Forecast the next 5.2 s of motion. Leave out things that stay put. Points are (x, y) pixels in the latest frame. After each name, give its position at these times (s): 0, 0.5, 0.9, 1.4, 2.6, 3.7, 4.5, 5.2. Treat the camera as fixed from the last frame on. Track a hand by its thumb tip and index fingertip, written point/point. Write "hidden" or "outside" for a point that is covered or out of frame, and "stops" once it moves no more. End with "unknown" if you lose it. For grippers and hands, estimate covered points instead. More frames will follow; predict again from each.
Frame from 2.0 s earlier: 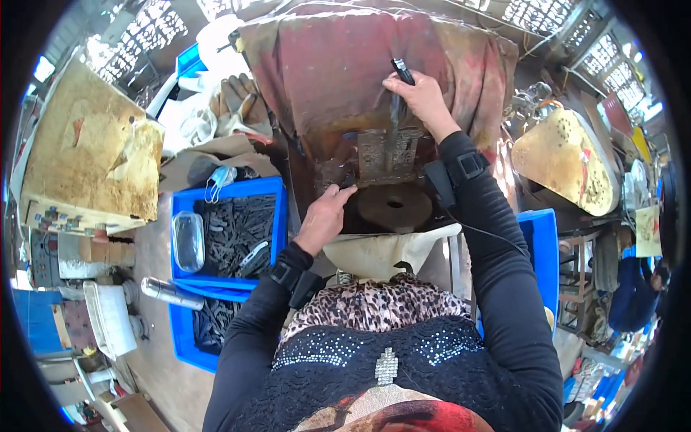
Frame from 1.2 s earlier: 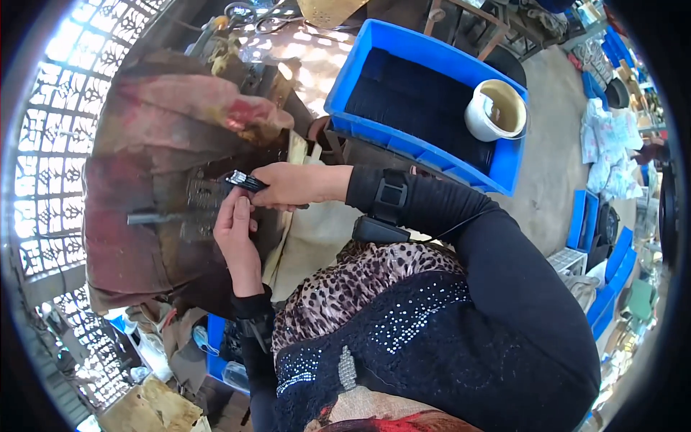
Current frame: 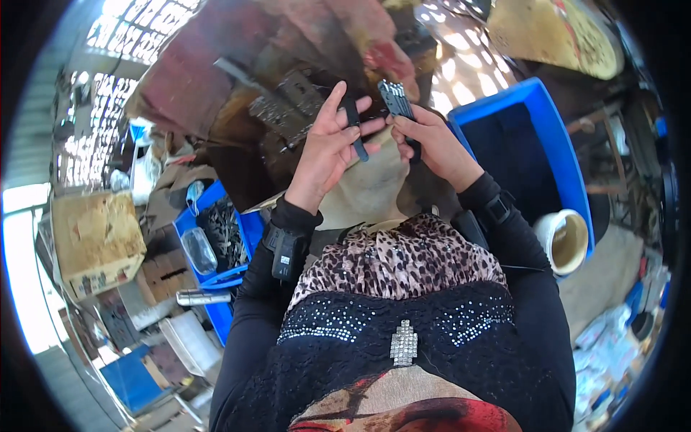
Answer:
bundle of dark metal blades: (402, 113) (374, 94) (398, 95) (406, 103) (391, 112) (396, 112) (397, 112) (401, 85)
dark flat metal blade: (354, 127) (276, 153) (309, 150) (322, 157) (303, 163) (307, 164) (308, 159) (308, 154)
left hand: (355, 123)/(351, 91) (282, 172)/(285, 158) (310, 171)/(316, 159) (329, 177)/(332, 167) (308, 171)/(307, 166) (315, 169)/(317, 170) unknown
right hand: (397, 118)/(389, 123) (371, 110)/(377, 111) (398, 108)/(411, 106) (408, 117)/(416, 114) (394, 122)/(400, 119) (399, 123)/(407, 119) (397, 124)/(406, 120) (400, 98)/(412, 94)

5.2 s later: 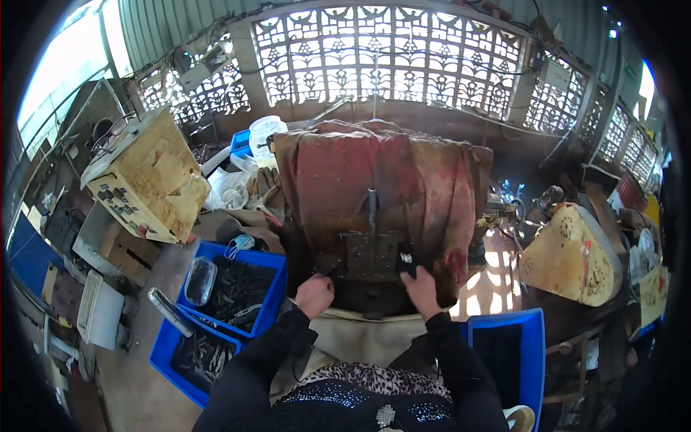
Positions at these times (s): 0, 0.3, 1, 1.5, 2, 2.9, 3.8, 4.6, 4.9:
bundle of dark metal blades: (408, 265) (403, 197) (368, 182) (371, 182) (379, 174) (379, 168) (375, 204) (350, 339) (405, 292)
metal clamp jig with lever handle: (371, 251) (371, 251) (364, 248) (367, 247) (379, 238) (379, 238) (359, 255) (359, 300) hidden
left hand: (329, 286)/(327, 289) (328, 288)/(327, 290) (329, 288)/(328, 291) (331, 290)/(330, 293) (335, 291)/(334, 290) (333, 287)/(332, 285) (321, 279)/(327, 274) (322, 279)/(319, 277) (325, 276)/(319, 272)
right hand: (403, 272)/(412, 273) (393, 208)/(401, 200) (361, 189)/(371, 184) (366, 188)/(375, 188) (372, 181)/(380, 175) (373, 175)/(378, 172) (366, 214)/(376, 210) (346, 351)/(351, 340) (394, 303)/(400, 300)

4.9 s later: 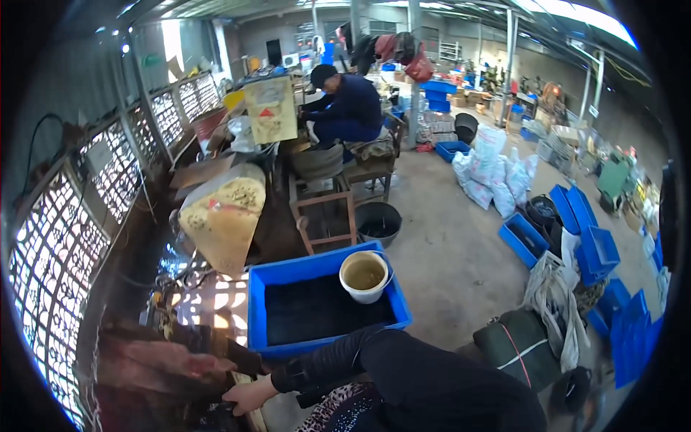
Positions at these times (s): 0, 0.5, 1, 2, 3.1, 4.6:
bundle of dark metal blades: (225, 407) (210, 367) (208, 411) (229, 412) (252, 400) (266, 386)
left hand: outside outside (227, 426)/(215, 421) outside outside outside
right hand: (236, 416)/(234, 410) (209, 379)/(209, 379) (200, 405)/(198, 406) (222, 408)/(223, 417) (251, 402)/(250, 406) (266, 391)/(261, 392)

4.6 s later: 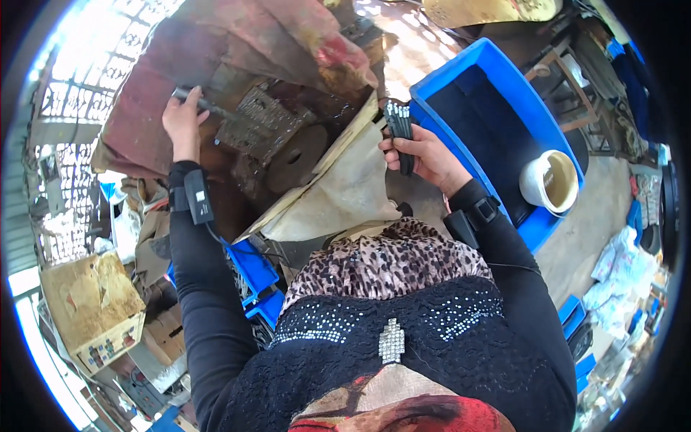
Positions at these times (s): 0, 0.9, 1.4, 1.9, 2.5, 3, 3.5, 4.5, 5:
bundle of dark metal blades: (402, 135) (379, 126) (396, 124) (402, 135) (476, 177) (471, 183) (463, 135) (534, 187) (537, 189)
left hand: (196, 88)/(196, 94) (384, 116)/(384, 111) (389, 121)/(388, 96) (400, 118)/(395, 105) (336, 101)/(325, 78) (323, 106)/(315, 84) (439, 128)/(439, 127) (337, 93)/(340, 83) (328, 96)/(332, 81)
right hand: (395, 140)/(386, 133) (375, 144)/(368, 138) (400, 143)/(401, 150) (403, 147)/(405, 134) (481, 174)/(480, 174) (473, 185)/(476, 188) (464, 150)/(460, 153) (533, 195)/(535, 205) (534, 198)/(533, 208)

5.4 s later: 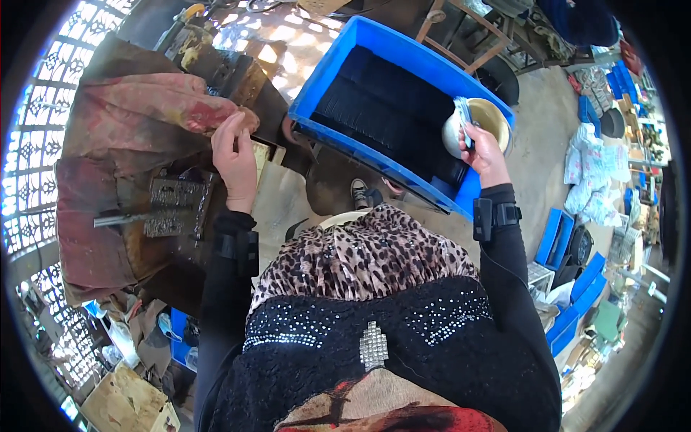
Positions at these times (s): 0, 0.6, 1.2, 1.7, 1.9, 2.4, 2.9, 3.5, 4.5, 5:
bundle of dark metal blades: (466, 124) (360, 93) (356, 103) hidden hidden hidden hidden hidden hidden hidden
metal clamp jig with lever handle: (170, 212) (170, 212) (170, 212) (170, 212) (170, 212) (170, 212) (170, 212) (170, 212) (197, 173) (172, 201)
left hand: (244, 131)/(242, 116) (237, 181)/(227, 162) (253, 183)/(241, 163) (254, 184)/(243, 167) (251, 185)/(241, 168) (245, 189)/(236, 176) (238, 192)/(231, 183) (232, 199)/(228, 191) (230, 246)/(221, 234) (243, 242)/(232, 230)
right hand: (464, 121)/(461, 130) (360, 83)/(354, 91) (357, 89)/(351, 96) (359, 97)/(356, 109) (363, 95)/(364, 99) (348, 112)/(360, 82) (335, 118)/(359, 92) (340, 114)/(353, 98) (101, 145)/(121, 104) (115, 149)/(125, 138)

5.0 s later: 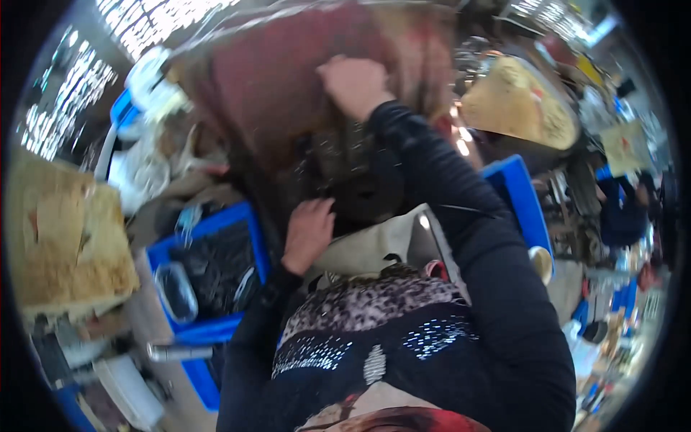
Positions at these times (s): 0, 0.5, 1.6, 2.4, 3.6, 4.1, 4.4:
metal clamp jig with lever handle: (343, 146) (336, 150) (334, 182) (324, 204) stops
dark flat metal blade: hidden hidden (284, 176) (315, 180) (363, 163) (364, 168) (385, 217)
dark flat metal blade: hidden hidden hidden hidden hidden (204, 231) (300, 165)
left hand: (332, 216)/(331, 202) (324, 214)/(321, 201) (271, 189)/(271, 179) (308, 192)/(303, 197) (216, 274)/(214, 264) (209, 246)/(206, 235) (282, 182)/(289, 170)
right hand: (326, 73)/(332, 76) (322, 73)/(326, 74) (331, 248)/(343, 236) (329, 178)/(329, 174) (363, 162)/(355, 173) (360, 170)/(355, 180) (371, 231)/(366, 222)

